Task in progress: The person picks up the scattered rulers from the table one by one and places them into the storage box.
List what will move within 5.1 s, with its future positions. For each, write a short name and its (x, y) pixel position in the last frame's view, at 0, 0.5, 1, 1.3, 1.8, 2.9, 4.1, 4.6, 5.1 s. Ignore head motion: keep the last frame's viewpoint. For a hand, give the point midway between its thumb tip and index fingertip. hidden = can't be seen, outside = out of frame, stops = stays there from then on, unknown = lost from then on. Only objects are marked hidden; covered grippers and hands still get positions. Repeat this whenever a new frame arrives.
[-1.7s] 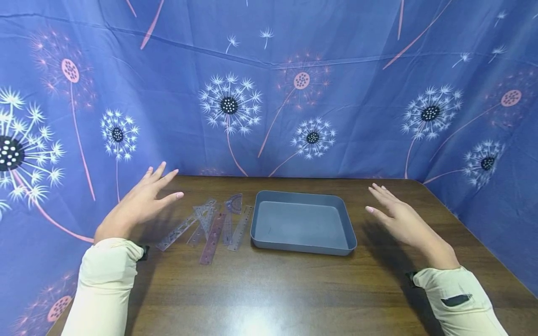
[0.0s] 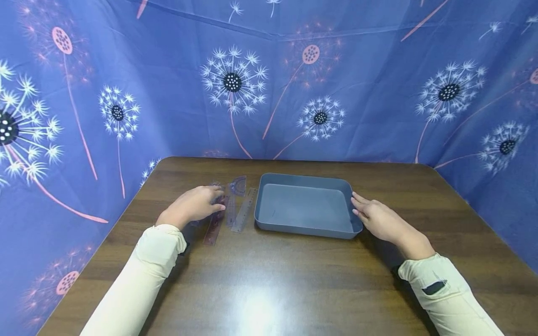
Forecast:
pink ruler: (216, 222) (216, 222) (217, 221) (219, 224) (218, 232) (211, 231) (245, 184) (270, 209) (284, 220)
left hand: (228, 201) (229, 212) (226, 218) (227, 219) (228, 216) (211, 206) (219, 175) (253, 197) (263, 213)

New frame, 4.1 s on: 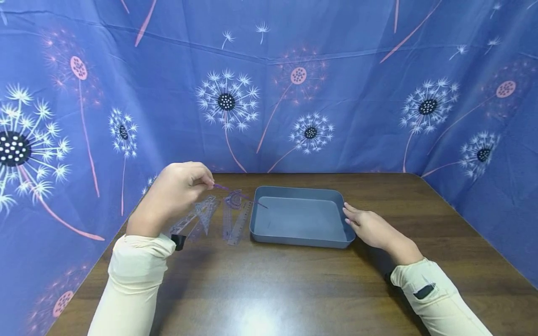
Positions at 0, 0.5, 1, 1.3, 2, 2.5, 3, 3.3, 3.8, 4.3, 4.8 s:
pink ruler: (238, 195) (263, 218) (276, 228) (282, 233) (291, 236) stops
left hand: (214, 187) (247, 208) (257, 223) (261, 231) (268, 233) (277, 239) (276, 243) (276, 241) (252, 210) (238, 215) (241, 226)

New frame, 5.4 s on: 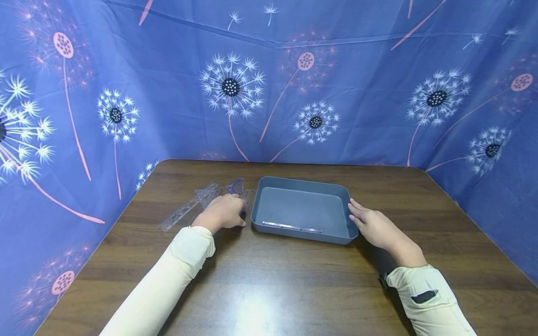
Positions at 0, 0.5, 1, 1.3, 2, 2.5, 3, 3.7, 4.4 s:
clear ruler: (246, 207) (246, 208) (249, 213) (249, 216) (245, 222) (245, 220) (246, 212) (245, 171) (280, 202)
left hand: (249, 219) (240, 219) (243, 224) (243, 225) (243, 224) (241, 217) (239, 211) (231, 178) (263, 199)

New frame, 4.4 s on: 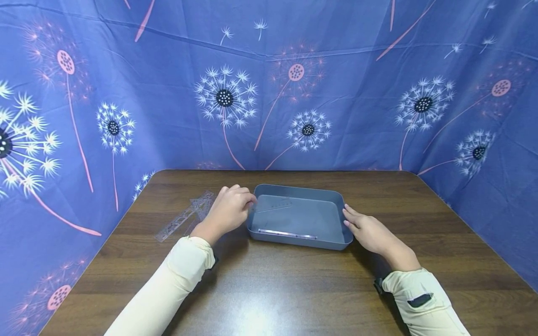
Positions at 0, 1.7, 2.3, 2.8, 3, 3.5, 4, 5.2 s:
clear ruler: (272, 205) (283, 230) (280, 225) stops
left hand: (257, 204) (284, 240) (283, 236) (276, 222) (262, 208) (237, 200) (230, 216) (234, 224)

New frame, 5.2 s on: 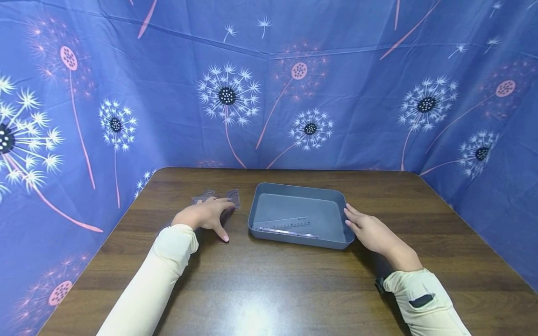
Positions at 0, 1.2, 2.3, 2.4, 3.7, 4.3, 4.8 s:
pale purple transparent ruler: (225, 221) (227, 227) (227, 225) (227, 225) (229, 221) (226, 224) (237, 208)
left hand: (236, 223) (231, 219) (233, 214) (233, 214) (236, 198) (232, 194) (232, 195)

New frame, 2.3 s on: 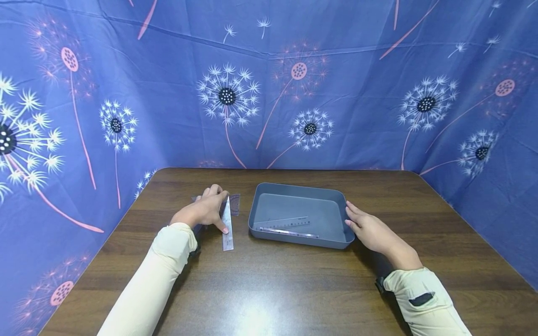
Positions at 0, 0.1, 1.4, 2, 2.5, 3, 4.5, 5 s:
pale purple transparent ruler: (227, 225) (227, 225) (229, 221) (226, 224) (237, 208) (245, 203) (278, 214) (278, 214)
left hand: (233, 214) (233, 214) (236, 198) (232, 194) (232, 195) (236, 193) (268, 220) (277, 231)

